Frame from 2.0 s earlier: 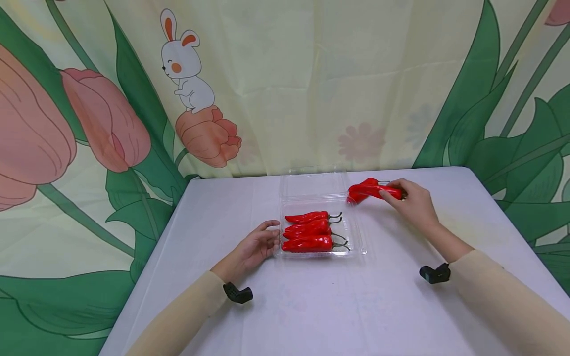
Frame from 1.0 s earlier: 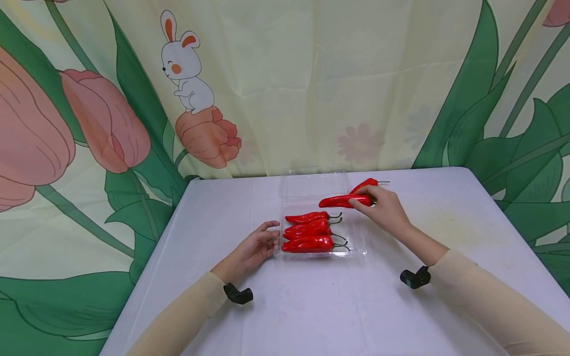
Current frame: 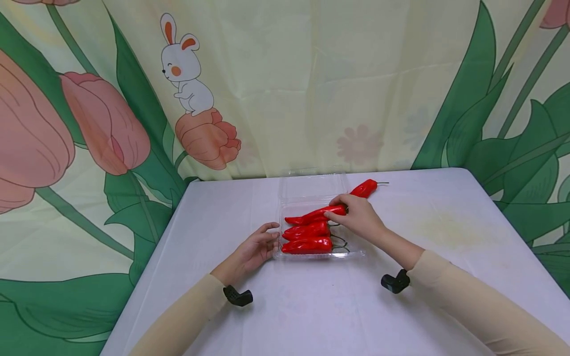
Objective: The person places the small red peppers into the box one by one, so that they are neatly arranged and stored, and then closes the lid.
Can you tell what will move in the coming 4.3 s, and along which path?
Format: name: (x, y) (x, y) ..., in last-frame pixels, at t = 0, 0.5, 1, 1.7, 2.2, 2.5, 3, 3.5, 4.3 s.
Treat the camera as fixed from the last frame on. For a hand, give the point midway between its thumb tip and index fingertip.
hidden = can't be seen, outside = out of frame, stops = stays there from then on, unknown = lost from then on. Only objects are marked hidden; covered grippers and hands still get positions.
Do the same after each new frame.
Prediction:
slender red pepper: (323, 213) (314, 215) (306, 217) stops
right hand: (331, 211) (321, 213) (314, 215) (316, 209) (330, 198) (341, 194) (355, 186) (360, 186) (370, 189)

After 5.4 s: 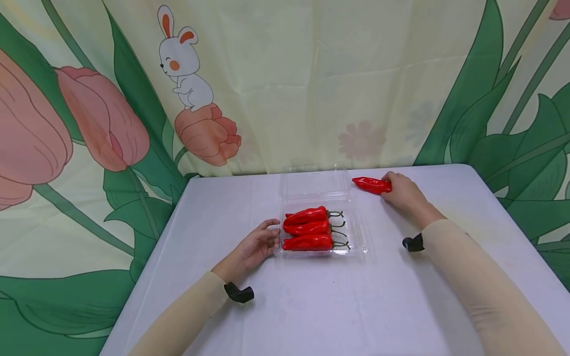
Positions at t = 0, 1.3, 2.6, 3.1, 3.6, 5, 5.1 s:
plump red pepper: (372, 185) (378, 179) (364, 178) (353, 181) (344, 186) (324, 198) (323, 198)
right hand: (388, 189) (391, 183) (379, 179) (368, 182) (359, 185) (334, 194) (333, 194)

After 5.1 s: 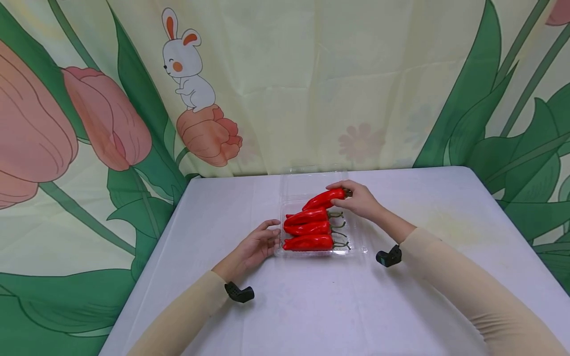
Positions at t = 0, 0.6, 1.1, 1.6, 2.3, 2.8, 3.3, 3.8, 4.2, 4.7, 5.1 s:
plump red pepper: (323, 199) (313, 201) (307, 204) stops
left hand: (281, 226) (281, 226) (281, 227) (281, 227) (281, 227) (279, 224) (273, 209) (278, 190) (282, 188) stops
right hand: (333, 195) (322, 197) (317, 199) (318, 197) (322, 190) (343, 178) (366, 175) (358, 182) (353, 185) (355, 184) (355, 180)

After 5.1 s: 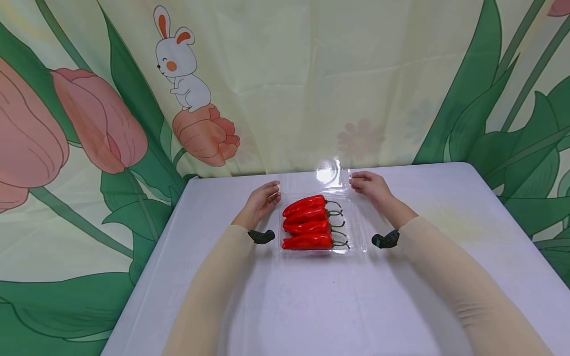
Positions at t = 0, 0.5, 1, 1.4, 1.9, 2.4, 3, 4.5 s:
slender red pepper: (305, 216) (308, 208) (309, 202) (309, 201) (309, 201) (309, 201) (309, 201) (308, 194)
plump red pepper: (304, 204) (305, 197) (306, 191) (306, 190) (306, 190) (306, 190) (306, 190) (306, 185)
clear plastic box with hinged lid: (319, 222) (320, 215) (320, 209) (320, 208) (320, 208) (320, 208) (321, 209) (320, 201)
left hand: (280, 184) (280, 180) (282, 182) (281, 188) (282, 195) (282, 199) (285, 236) (288, 228)
right hand: (354, 178) (357, 172) (360, 176) (365, 182) (364, 190) (365, 198) (371, 226) (367, 224)

